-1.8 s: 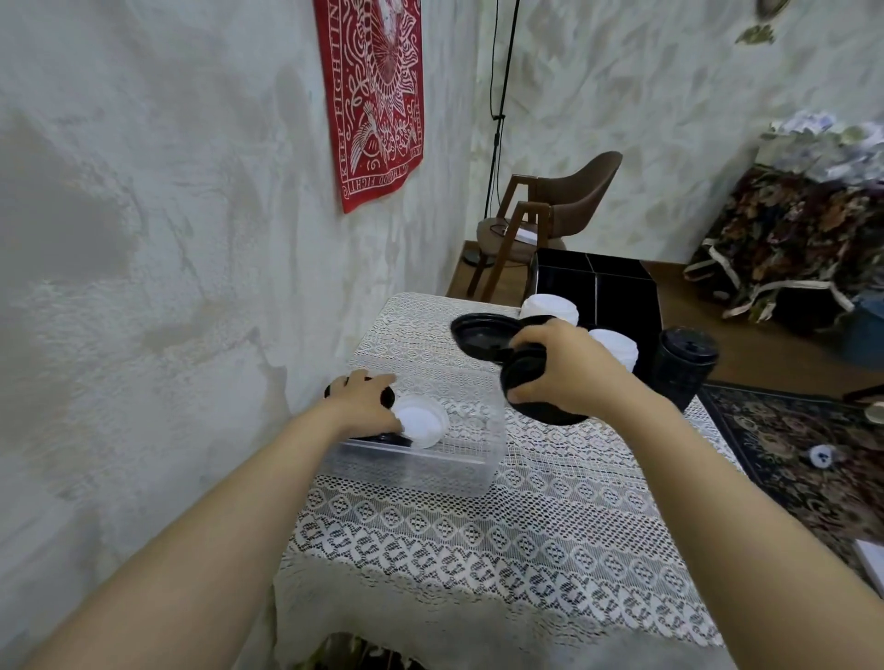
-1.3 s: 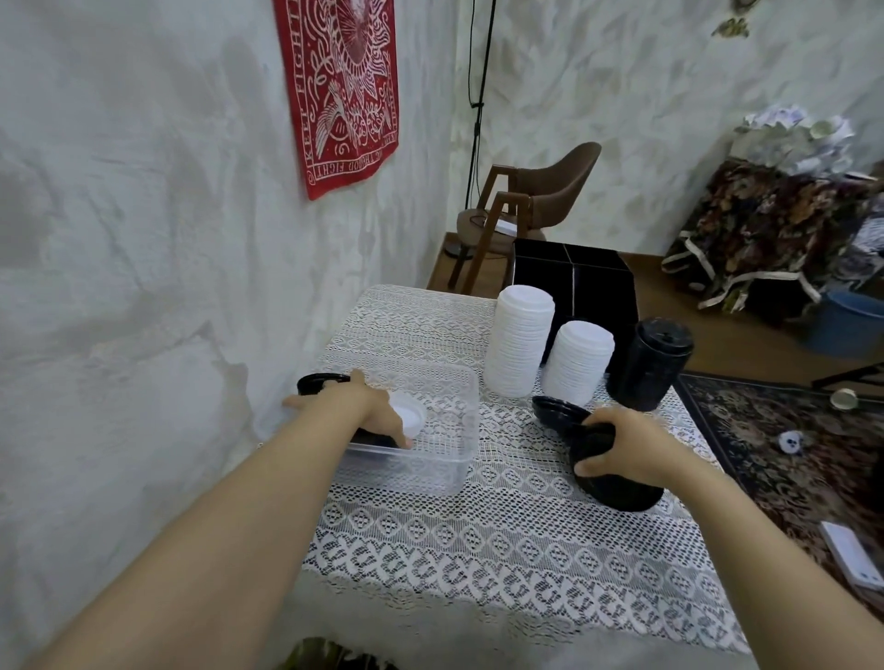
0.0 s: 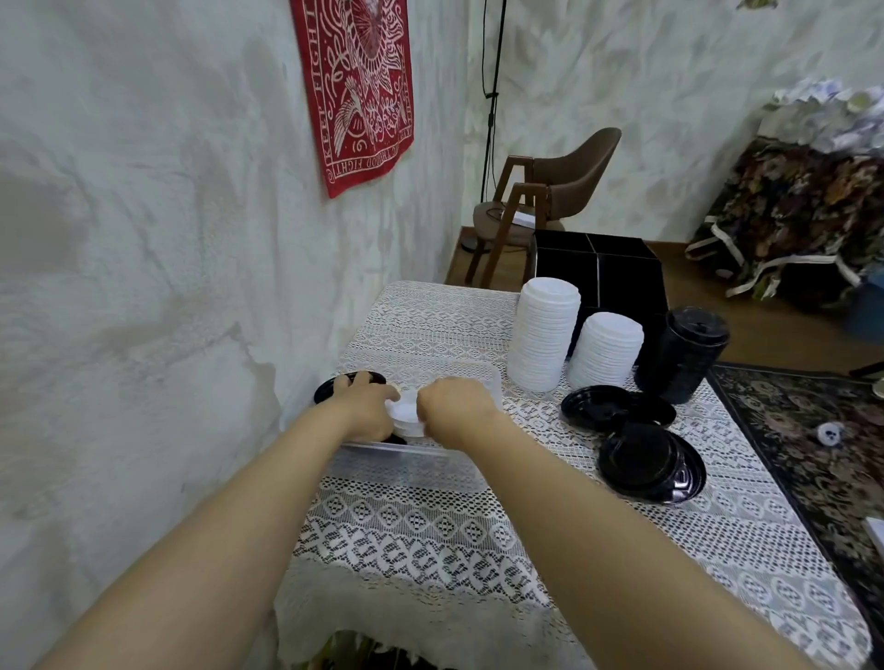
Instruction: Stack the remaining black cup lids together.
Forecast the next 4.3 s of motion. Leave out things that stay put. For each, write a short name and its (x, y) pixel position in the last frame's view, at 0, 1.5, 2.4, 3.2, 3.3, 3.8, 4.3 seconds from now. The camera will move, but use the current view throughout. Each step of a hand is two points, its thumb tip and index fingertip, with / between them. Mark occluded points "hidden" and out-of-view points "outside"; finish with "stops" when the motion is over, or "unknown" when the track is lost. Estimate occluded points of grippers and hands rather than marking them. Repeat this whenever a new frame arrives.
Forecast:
black cup lid: hidden (360, 407) (393, 420) (394, 405) (402, 393) (588, 446) (590, 490)
black cup lid: (348, 388) (461, 338) (557, 409) stops
white cup lid: (406, 413) (560, 420) (581, 427) stops
left hand: (384, 420)/(398, 391) (445, 376)/(492, 359) (400, 433)/(381, 377) (392, 402)/(399, 379) (404, 387)/(411, 362) (584, 432)/(594, 397) (584, 470)/(564, 424)
right hand: (439, 412)/(431, 414) (540, 411)/(544, 344) (571, 471)/(572, 452) (583, 463)/(577, 440) (584, 461)/(576, 436) (617, 449)/(609, 405) (618, 459)/(611, 420)

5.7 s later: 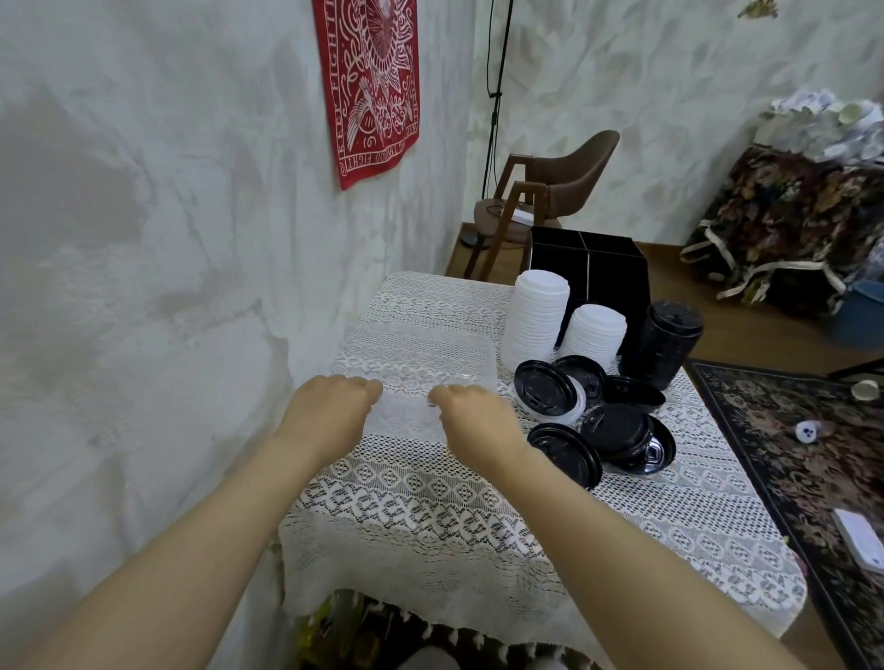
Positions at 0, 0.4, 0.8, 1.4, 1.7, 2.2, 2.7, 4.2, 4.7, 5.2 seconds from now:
clear plastic container: (414, 378) (425, 336) (439, 309) (449, 287) stops
black cup lid: (565, 456) (565, 456) (565, 456) (565, 456) (565, 456) (565, 456) (565, 456) (559, 426) (545, 447) (471, 432)
left hand: (355, 397)/(368, 396) (380, 347)/(384, 343) (388, 321)/(401, 314) (406, 296)/(420, 289) (411, 288)/(422, 281) (420, 292)/(424, 274) (436, 319)/(438, 290) (537, 463)/(514, 391) (551, 471)/(525, 386) (449, 411)/(437, 398)
right hand: (461, 410)/(437, 396) (459, 354)/(440, 340) (474, 330)/(456, 318) (485, 300)/(474, 290) (482, 297)/(474, 287) (469, 307)/(469, 285) (460, 334)/(465, 300) (557, 452)/(543, 433) (572, 424)/(563, 408) (564, 424)/(561, 412)

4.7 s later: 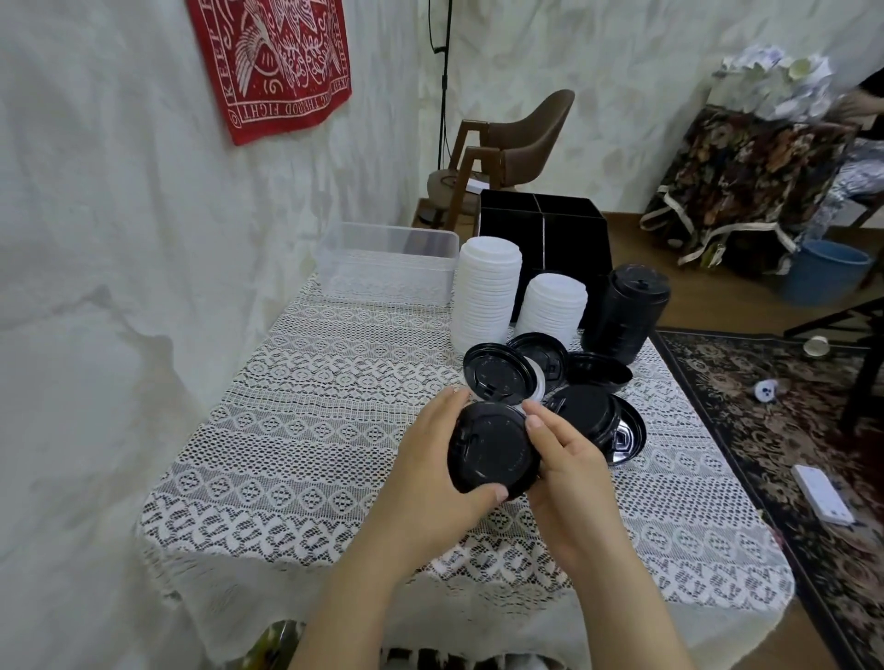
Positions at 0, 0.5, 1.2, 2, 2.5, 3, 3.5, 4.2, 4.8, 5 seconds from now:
black cup lid: (493, 450) (404, 437) (403, 471) (417, 480) (417, 480) hidden hidden hidden hidden hidden
black cup lid: (499, 373) (499, 373) (499, 373) (474, 379) (424, 413) (419, 461) (419, 461) (423, 472) (426, 464) (426, 464)
left hand: (502, 477)/(468, 376) (380, 412)/(367, 396) (417, 499)/(400, 420) (454, 439)/(410, 358) (436, 459)/(405, 365) (403, 509)/(418, 410) (418, 492)/(416, 408) (421, 509)/(420, 425) (424, 498)/(421, 414) (424, 496)/(419, 414)
right hand: (526, 417)/(516, 398) (517, 417)/(513, 403) (528, 416)/(519, 395) (486, 409)/(483, 407) (453, 439)/(453, 420) (430, 492)/(425, 426) (426, 485)/(437, 425) (481, 449)/(473, 420) (619, 438)/(647, 413) (628, 440)/(647, 418)

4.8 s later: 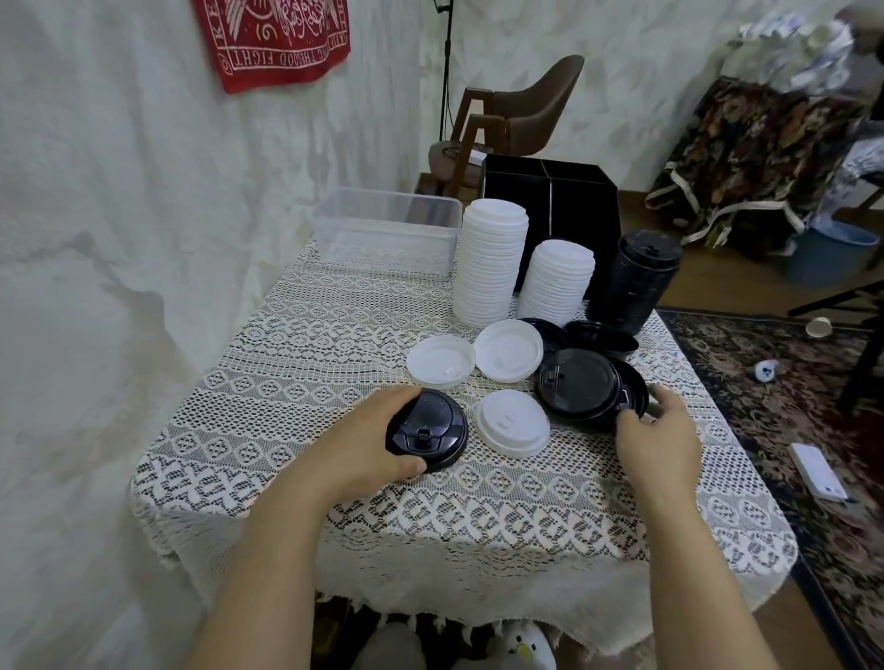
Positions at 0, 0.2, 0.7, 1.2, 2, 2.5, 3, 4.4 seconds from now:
black cup lid: (622, 395) (622, 397) (695, 367) (519, 400) (512, 423) (502, 408) (423, 425) (427, 428)
black cup lid: (577, 384) (577, 384) (577, 384) (577, 384) (577, 384) (577, 384) (577, 384) (603, 384)
left hand: (425, 462)/(423, 379) (425, 461)/(421, 379) (427, 460)/(421, 378) (427, 460)/(422, 379) (427, 459)/(424, 380) (417, 472)/(413, 371) (401, 475)/(391, 370) (429, 457)/(422, 373)
right hand: (625, 405)/(654, 381) (634, 408)/(654, 387) (744, 366)/(751, 352) (552, 406)/(539, 376) (494, 452)/(509, 378) (490, 450)/(505, 364) (415, 461)/(422, 371) (559, 396)/(625, 365)

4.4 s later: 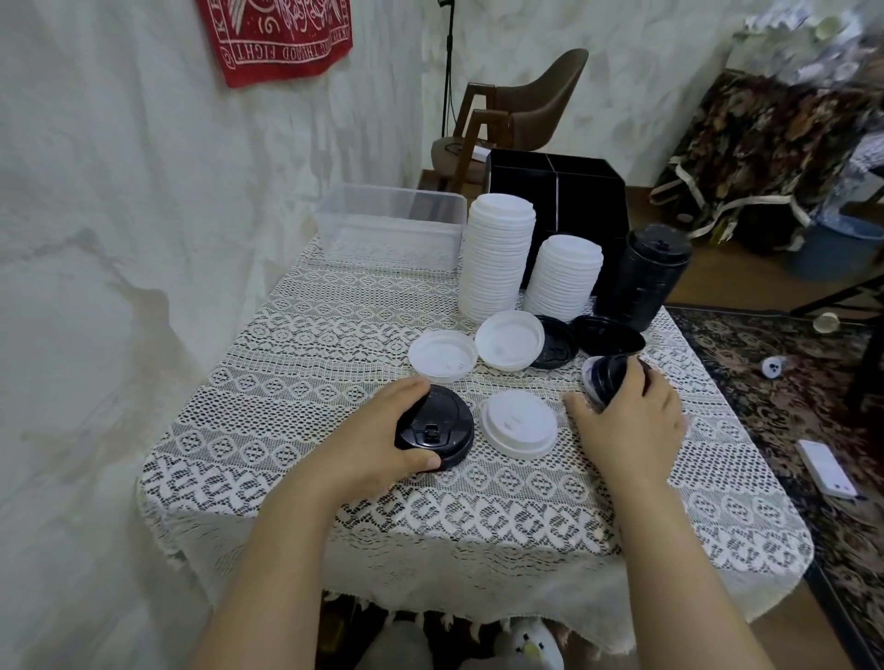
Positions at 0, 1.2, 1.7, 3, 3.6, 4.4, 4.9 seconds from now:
black cup lid: (616, 380) (439, 403) (425, 416) (418, 425) (414, 428) (420, 428) (428, 425)
left hand: (438, 455)/(429, 370) (431, 459)/(433, 364) (432, 459)/(430, 396) (419, 447)/(414, 376) (407, 454)/(411, 378) (434, 451)/(420, 371) (438, 455)/(430, 376)
right hand: (568, 392)/(635, 361) (452, 453)/(445, 366) (431, 451)/(422, 374) (426, 451)/(429, 384) (424, 447)/(423, 390) (442, 442)/(447, 371) (557, 376)/(559, 342)

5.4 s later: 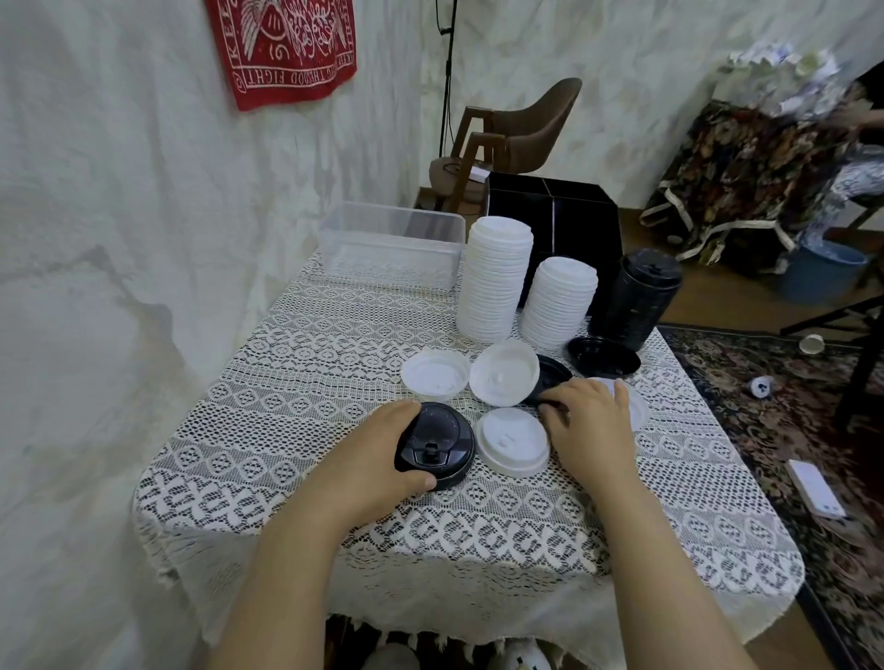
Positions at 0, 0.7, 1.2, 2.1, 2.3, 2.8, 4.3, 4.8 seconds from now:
black cup lid: (547, 378) (533, 406) (535, 411) (429, 442) (437, 443) (448, 445) (441, 443) (439, 445)
black cup lid: (604, 356) (604, 356) (604, 356) (604, 356) (604, 356) (604, 356) (582, 345) (599, 444)
left hand: (440, 470)/(434, 397) (440, 469)/(433, 392) (433, 476)/(423, 391) (407, 470)/(421, 393) (449, 440)/(442, 377) (452, 439)/(438, 381) (461, 456)/(436, 386) (464, 466)/(437, 387)
right hand: (545, 403)/(538, 396) (564, 406)/(553, 398) (513, 453)/(535, 374) (406, 486)/(422, 398) (424, 458)/(426, 399) (434, 464)/(429, 394) (586, 358)/(586, 366) (635, 444)/(610, 436)

